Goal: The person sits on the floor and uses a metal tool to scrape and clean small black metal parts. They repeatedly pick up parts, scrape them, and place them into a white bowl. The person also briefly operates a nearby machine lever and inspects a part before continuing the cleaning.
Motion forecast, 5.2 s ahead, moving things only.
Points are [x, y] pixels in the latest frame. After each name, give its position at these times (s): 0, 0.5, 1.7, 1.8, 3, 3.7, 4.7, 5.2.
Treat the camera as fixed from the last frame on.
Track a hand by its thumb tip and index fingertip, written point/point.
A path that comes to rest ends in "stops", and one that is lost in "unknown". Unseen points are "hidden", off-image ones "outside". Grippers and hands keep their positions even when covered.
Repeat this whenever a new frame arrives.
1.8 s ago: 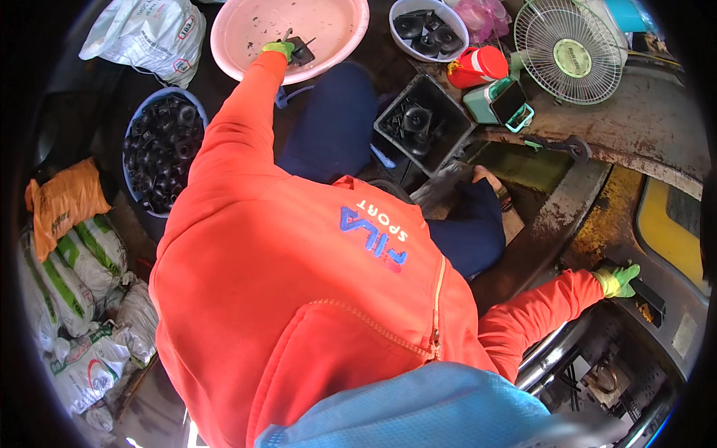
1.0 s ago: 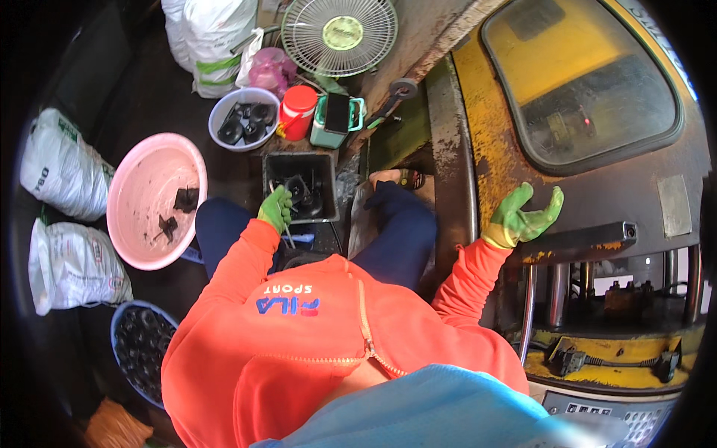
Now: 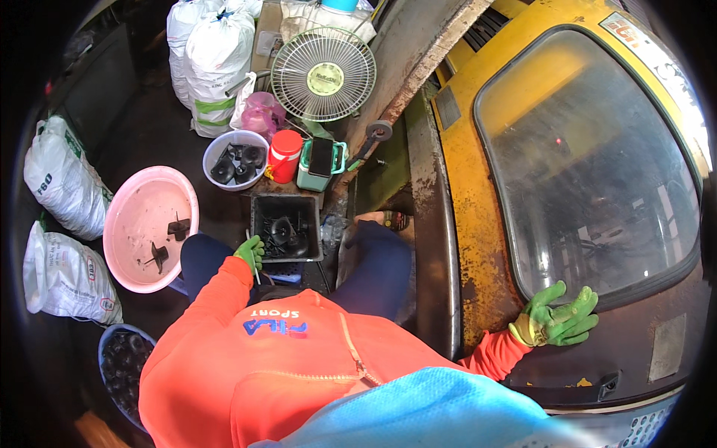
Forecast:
bent metal rod tool: [253, 258] [250, 257] [250, 261] [250, 262] [250, 242] [334, 205] [279, 256] [281, 244]
black flanged socket part: [281, 230] [281, 230] [281, 230] [281, 230] [281, 230] [281, 235] [259, 251] [265, 247]
left hand: [256, 235]/[260, 244] [254, 235]/[256, 245] [253, 238]/[252, 250] [253, 238]/[252, 250] [256, 243]/[261, 229] [279, 234]/[280, 229] [255, 275]/[256, 273] [274, 256]/[260, 234]
right hand: [573, 287]/[590, 288] [575, 292]/[588, 289] [572, 287]/[586, 290] [572, 288]/[585, 291] [513, 265]/[530, 255] [335, 216]/[327, 215] [287, 264]/[288, 269] [290, 261]/[290, 262]

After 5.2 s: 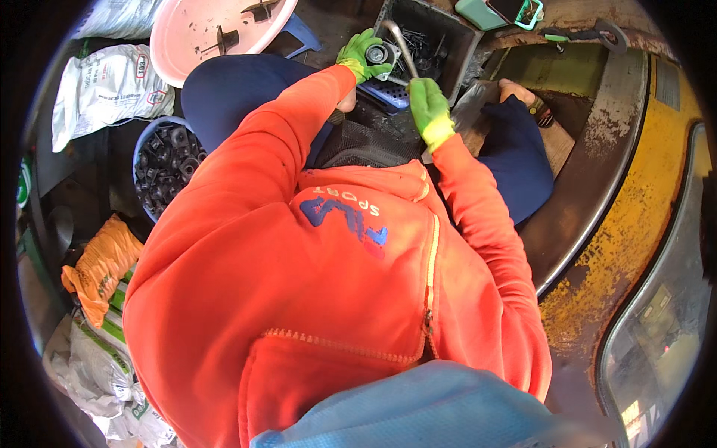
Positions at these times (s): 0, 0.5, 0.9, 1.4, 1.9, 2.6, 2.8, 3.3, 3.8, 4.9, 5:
bent metal rod tool: [410, 64] [396, 82] [400, 75] [398, 81] [414, 77] [401, 84] [410, 76] [404, 73] [415, 69] [471, 77] [442, 73]
black flanged socket part: [424, 69] [424, 69] [424, 69] [424, 69] [424, 69] [424, 69] [424, 69] [424, 69] [424, 69] [420, 49] [400, 48]
left hand: [388, 71]/[381, 40] [384, 72]/[379, 43] [383, 72]/[377, 42] [381, 73]/[377, 42] [384, 74]/[377, 38] [383, 73]/[381, 42] [383, 75]/[380, 44] [384, 73]/[380, 42] [381, 70]/[372, 36] [424, 55]/[416, 30] [405, 52]/[396, 23]
right hand: [414, 90]/[411, 89] [405, 96]/[410, 103] [407, 92]/[411, 97] [408, 95]/[414, 103] [411, 94]/[411, 97] [410, 98]/[416, 105] [410, 93]/[413, 98] [408, 91]/[410, 96] [423, 90]/[423, 95] [469, 93]/[459, 104] [444, 91]/[433, 99]

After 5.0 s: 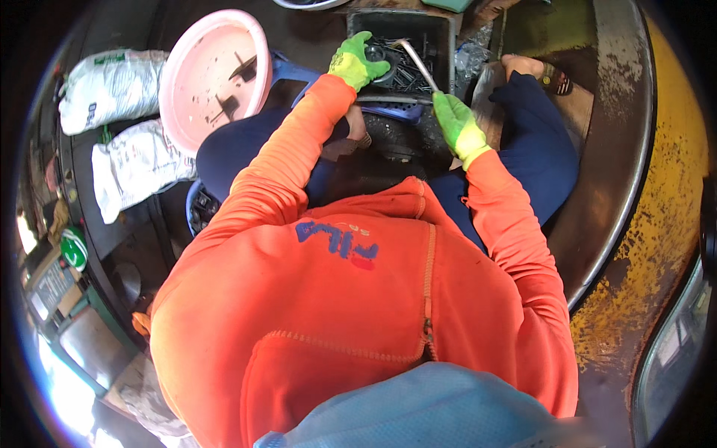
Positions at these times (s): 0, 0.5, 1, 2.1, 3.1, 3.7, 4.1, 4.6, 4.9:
bent metal rod tool: [427, 76] [395, 83] [387, 98] [401, 86] [391, 102] [392, 98] [396, 89] [393, 88] [498, 77]
black flanged socket part: [379, 65] [366, 78] [367, 78] [369, 79] [368, 80] [368, 79] [368, 80] [361, 79] hidden
left hand: [385, 67]/[367, 40] [379, 87]/[365, 67] [376, 84]/[363, 66] [381, 88]/[368, 65] [379, 88]/[366, 66] [380, 87]/[368, 66] [380, 90]/[369, 66] [378, 83]/[364, 62] outside
right hand: [434, 96]/[430, 106] [402, 110]/[400, 105] [400, 111]/[409, 113] [400, 110]/[404, 112] [402, 110]/[413, 116] [403, 112]/[413, 114] [402, 107]/[410, 110] [406, 105]/[413, 112] [496, 104]/[482, 117]

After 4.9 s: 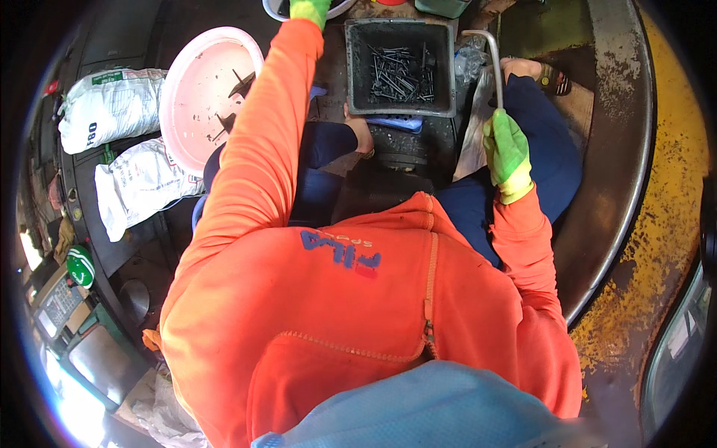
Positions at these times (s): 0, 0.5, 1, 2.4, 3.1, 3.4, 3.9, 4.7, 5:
bent metal rod tool: [499, 85] [478, 76] [417, 87] [390, 109] [394, 114] [393, 114] [402, 100] [393, 106] [392, 101]
black flanged socket part: hidden hidden [370, 71] [369, 90] stops
left hand: outside [427, 72]/[415, 68] [348, 78]/[352, 85] [382, 101]/[371, 75] stops
right hand: [497, 113]/[484, 127] [478, 100]/[475, 121] [423, 106]/[423, 116] [404, 125]/[414, 127] [404, 123]/[411, 127] [405, 129]/[411, 130] [401, 125]/[408, 128] [402, 126]/[406, 130] [405, 122]/[410, 122]

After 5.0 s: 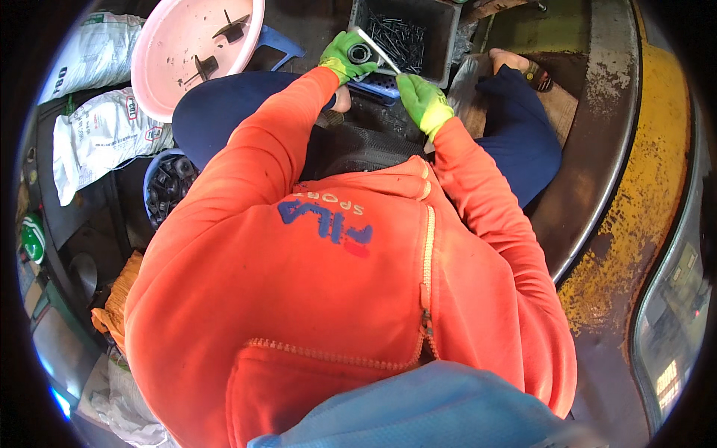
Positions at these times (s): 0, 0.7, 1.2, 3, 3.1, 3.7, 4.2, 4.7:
bent metal rod tool: [389, 62] [384, 72] [466, 57] [577, 31] [576, 26] outside outside hidden
black flanged socket part: [361, 54] [362, 54] outside [391, 43] stops
pale lavender plastic basket: hidden hidden outside [408, 12] [413, 16] [419, 19] [421, 14] [449, 8]
small green-handled trimming knife: outside outside outside outside outside outside [522, 12] [507, 33]
left hand: [372, 67]/[368, 40] [370, 69]/[364, 39] outside [355, 65]/[351, 54] [358, 68]/[355, 57] [348, 51]/[347, 39] [341, 36]/[327, 13] [381, 43]/[373, 12]
right hand: [400, 83]/[400, 86] [394, 89]/[396, 94] [462, 84]/[455, 101] [549, 46]/[547, 41] [555, 39]/[550, 35] [548, 15]/[558, 20] outside [495, 47]/[487, 43]

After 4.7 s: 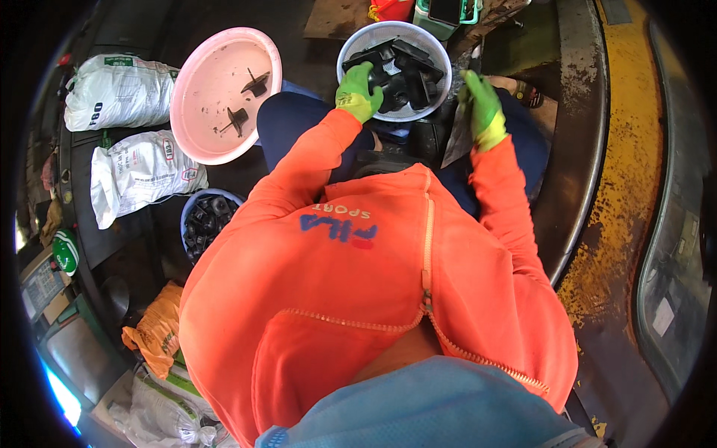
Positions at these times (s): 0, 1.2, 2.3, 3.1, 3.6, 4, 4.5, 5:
black flanged socket part: [389, 92] [473, 97] [465, 144] [491, 114] [483, 146] [499, 112] [493, 122] [478, 142]
left hand: [380, 90]/[369, 65] [504, 150]/[502, 86] [465, 191]/[523, 182] [513, 148]/[537, 113] [488, 189]/[522, 165] [511, 154]/[527, 90] [513, 151]/[531, 111] [490, 185]/[522, 153]
right hand: [469, 78]/[464, 75] [480, 114]/[469, 76] [431, 150]/[446, 101] [467, 124]/[475, 89] [455, 185]/[455, 143] [459, 137]/[478, 98] [449, 147]/[463, 107] [440, 198]/[441, 138]

